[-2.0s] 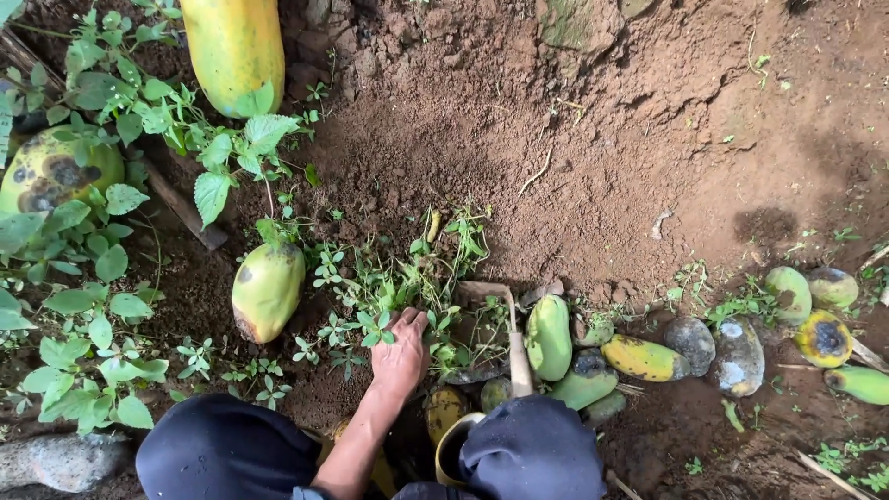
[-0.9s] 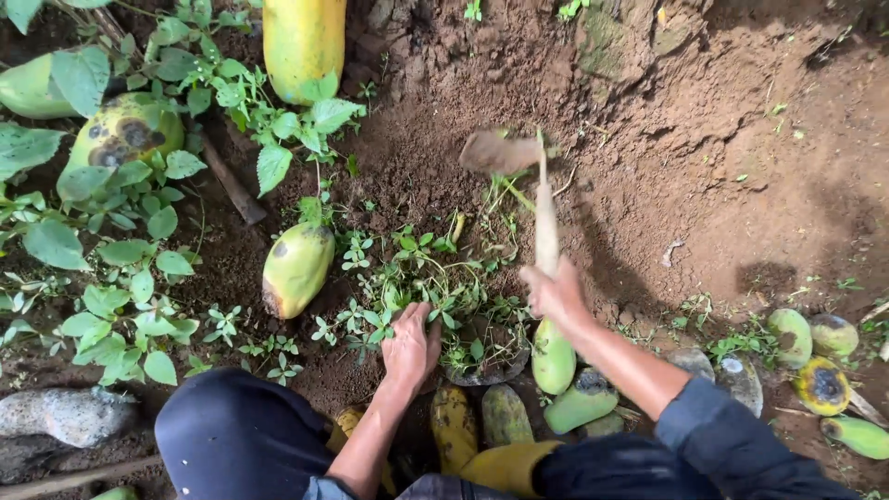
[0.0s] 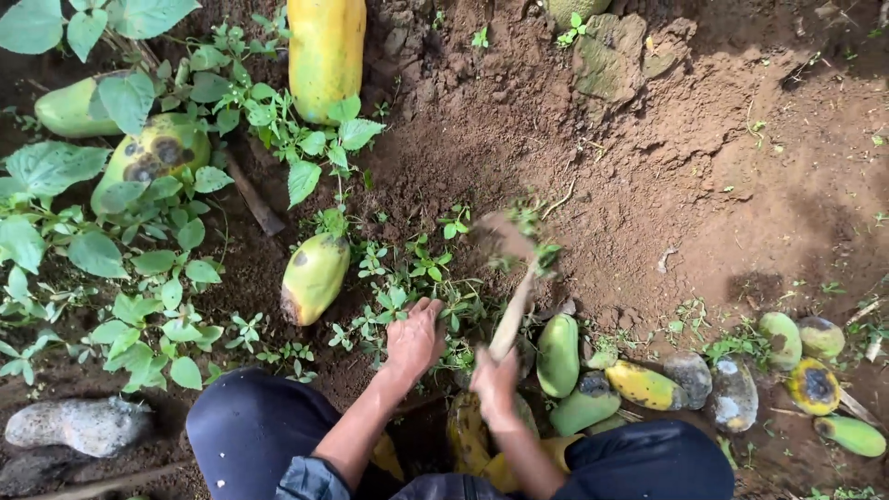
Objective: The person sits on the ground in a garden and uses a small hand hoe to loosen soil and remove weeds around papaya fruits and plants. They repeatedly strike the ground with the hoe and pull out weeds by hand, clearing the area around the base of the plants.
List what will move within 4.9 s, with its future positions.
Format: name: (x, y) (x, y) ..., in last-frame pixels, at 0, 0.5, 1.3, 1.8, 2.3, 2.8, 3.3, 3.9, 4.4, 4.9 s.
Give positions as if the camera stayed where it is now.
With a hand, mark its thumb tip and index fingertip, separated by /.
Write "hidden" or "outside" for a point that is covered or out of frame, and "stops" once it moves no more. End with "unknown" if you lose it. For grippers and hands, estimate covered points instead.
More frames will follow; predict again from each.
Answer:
small hand hoe with wooden handle: (528, 282) (529, 287) (514, 302) (487, 323) (481, 356) (533, 328) (541, 337) (498, 314) (483, 317) (472, 296)
clump of small-leaved weeds: (421, 292) (428, 293) (424, 297) (414, 305) (415, 314) (404, 317) (410, 316) (398, 313) (400, 332) (398, 341)
left hand: (440, 316)/(440, 303) (446, 317)/(443, 312) (439, 327)/(440, 315) (440, 328)/(428, 330) (424, 350)/(416, 351) (407, 350)/(411, 351) (411, 351)/(416, 347) (396, 333)/(400, 325) (395, 361)/(390, 330) (399, 330)/(405, 318)
right hand: (478, 349)/(485, 347) (486, 347)/(497, 342) (480, 363)/(490, 354) (462, 396)/(473, 387) (445, 429)/(454, 423) (479, 384)/(489, 385) (480, 384)/(486, 384) (455, 380)/(464, 381) (447, 384)/(458, 379) (442, 368)/(455, 360)

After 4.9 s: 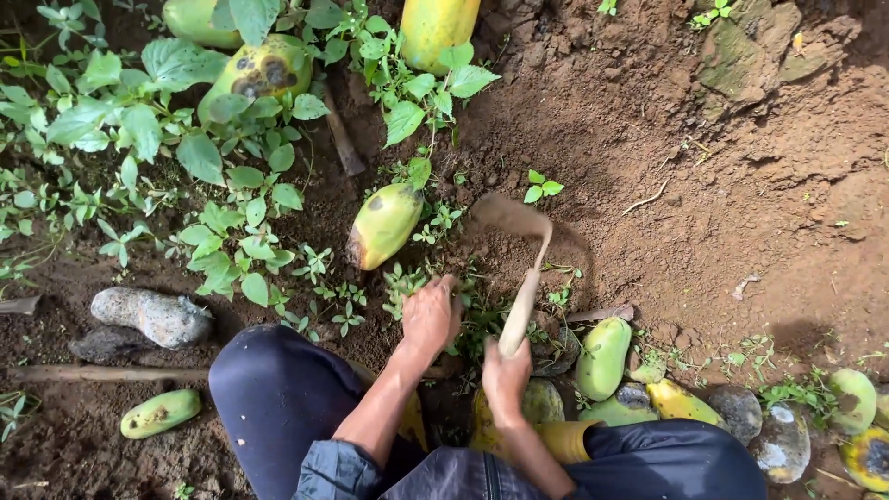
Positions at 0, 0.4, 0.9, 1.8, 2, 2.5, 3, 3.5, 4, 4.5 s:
small hand hoe with wooden handle: (532, 278) (498, 288) (492, 289) (490, 276) (480, 283) (621, 228) (580, 253) (530, 238) (528, 225) (546, 202)
yellow-green papaya with a brown rotten tip: (385, 225) (385, 225) (385, 225) (385, 225) (385, 225) (385, 225) (385, 225) (385, 225) (392, 213) (430, 282)
clump of small-leaved weeds: (447, 306) (450, 332) (450, 332) (450, 318) (449, 315) (469, 334) (468, 339) (428, 346) stops
left hand: (451, 295)/(458, 285) (438, 257)/(433, 225) (435, 281)/(413, 266) (430, 297)/(427, 310) (435, 314)/(433, 317) (452, 285)/(458, 269) (459, 282)/(462, 273) (436, 250)/(444, 244) (411, 236)/(382, 186) (426, 285)/(429, 256)
right hand: (486, 342)/(499, 338) (472, 352)/(487, 349) (475, 355)/(490, 352) (463, 350)/(475, 343) (460, 359)/(469, 351) (547, 284)/(561, 281) (518, 314)/(529, 310) (489, 310)/(503, 303) (489, 298)/(503, 294) (500, 272)/(518, 269)

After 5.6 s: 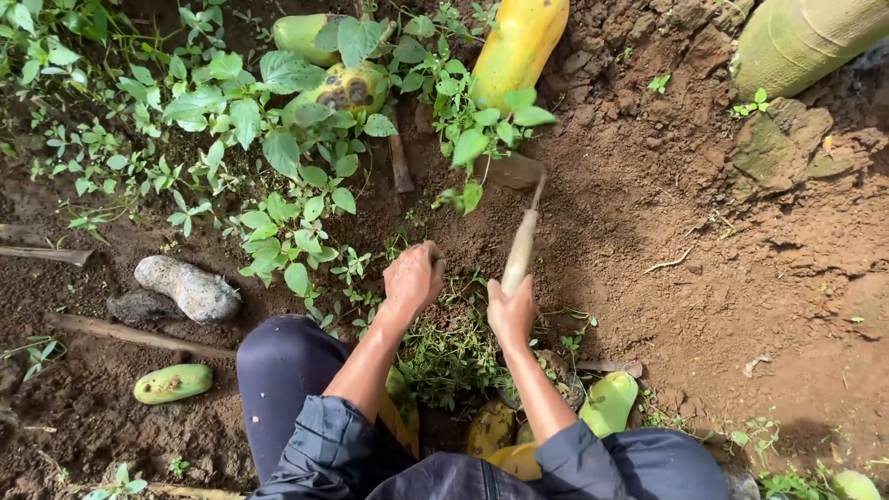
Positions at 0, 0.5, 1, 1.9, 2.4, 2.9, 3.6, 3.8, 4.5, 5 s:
small hand hoe with wooden handle: (529, 218) (511, 227) (470, 256) (526, 304) (524, 335) (489, 345) (556, 193) (569, 188) (530, 208) (541, 213)
clump of small-leaved weeds: (450, 354) (450, 354) (450, 354) (464, 364) (454, 372) stops
broad-leaved weed sprig: (497, 128) (497, 128) (497, 128) (497, 128) (497, 128) (497, 128) (522, 164) (504, 197) (458, 251) hidden
bunch of leafy weed stems: hidden hidden hidden (452, 82) (452, 82) (452, 82) (452, 82) (452, 82) (440, 136) (442, 105)
left hand: (438, 262)/(439, 262) (430, 248)/(426, 246) (412, 241)/(411, 238) (457, 319)/(451, 327) (452, 273)/(452, 267) (486, 243)/(488, 244) (503, 161)/(503, 147) (487, 182)/(486, 162) (446, 216)/(448, 210) (450, 172)/(433, 115)
right hand: (493, 288)/(515, 281) (486, 301)/(508, 289) (472, 334)/(485, 320) (498, 378)/(514, 375) (499, 405)/(512, 403) (471, 407)/(487, 396) (508, 248)/(519, 248) (511, 236)/(529, 240) (491, 274)/(503, 269) (495, 276)/(510, 273)

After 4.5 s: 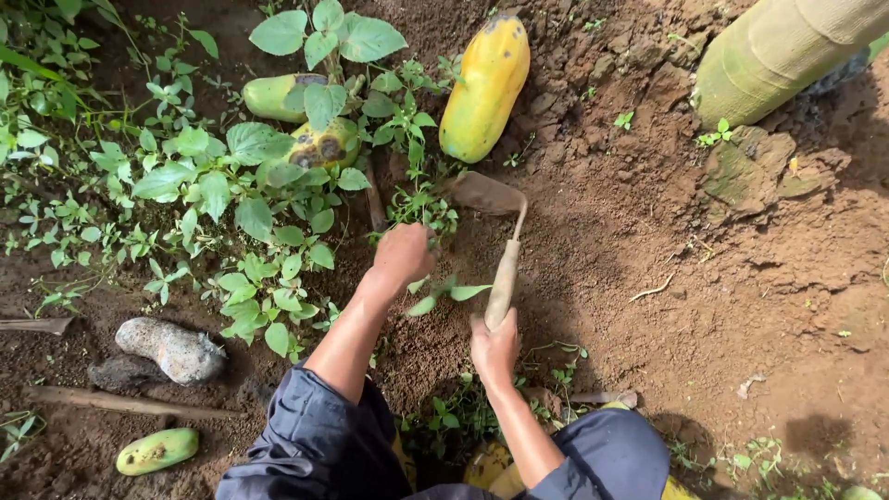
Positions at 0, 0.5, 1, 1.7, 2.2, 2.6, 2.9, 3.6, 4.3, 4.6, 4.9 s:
small hand hoe with wooden handle: (511, 247) (522, 253) (509, 243) (510, 248) (576, 224) (466, 254) (473, 263) (438, 196) (435, 219) (436, 71) (422, 172)
bunch of leafy weed stems: (415, 187) (415, 158) (412, 159) (425, 191) (438, 194) (427, 167) (426, 135) (380, 183) (360, 162) (359, 138) (366, 140)
left hand: (429, 258)/(431, 251) (431, 215)/(409, 161) (406, 207)/(405, 197) (403, 222)/(413, 205) (408, 216)/(418, 201) (397, 189)/(412, 173) (400, 171)/(426, 118) (369, 212)/(368, 209) (380, 198)/(375, 197) (386, 177)/(380, 177) (379, 182)/(379, 180)
right hand: (478, 316)/(489, 309) (481, 319)/(497, 314) (467, 306)/(487, 300) (461, 315)/(477, 308) (509, 278)/(531, 280) (440, 325)/(453, 314) (434, 328)/(448, 331) (419, 267)/(434, 264) (411, 292)/(424, 286) (405, 160)/(427, 149) (384, 240)/(412, 232)

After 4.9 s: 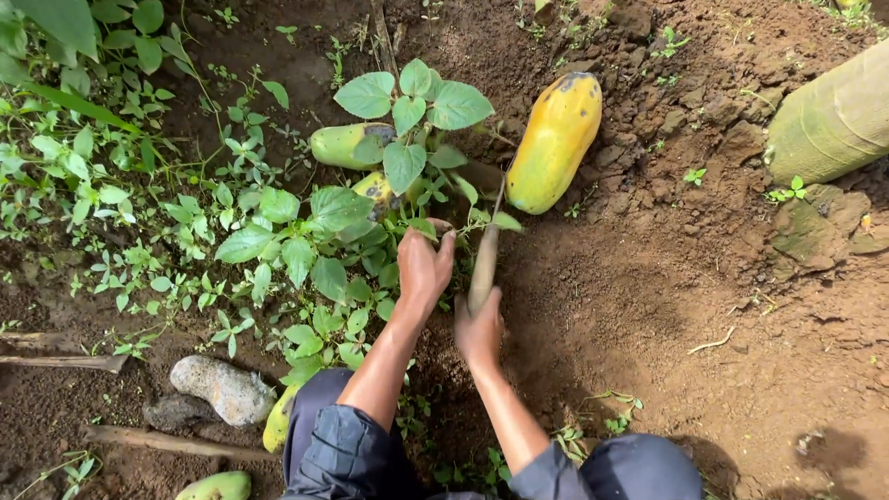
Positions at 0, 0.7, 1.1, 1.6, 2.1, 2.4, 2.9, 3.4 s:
small hand hoe with wooden handle: (492, 232) (514, 160) (502, 288) (562, 310) (515, 276) (511, 312) (497, 319) (482, 354)
bunch of leafy weed stems: (458, 218) (449, 215) (460, 221) (476, 241) (439, 249) (422, 278) (413, 310) (421, 321)
left hand: (451, 243)/(449, 240) (446, 246)/(445, 240) (458, 247)/(454, 227) (510, 286)/(489, 240) (440, 276)/(446, 274) (405, 284)/(412, 299) (400, 345)/(407, 355) (403, 310)/(409, 318)
right hand: (454, 301)/(478, 290) (478, 232)/(493, 224) (470, 354)/(486, 349) (517, 368)/(535, 372) (485, 346)/(503, 345) (471, 379)/(494, 367) (468, 394)/(482, 394) (460, 435)/(491, 423)

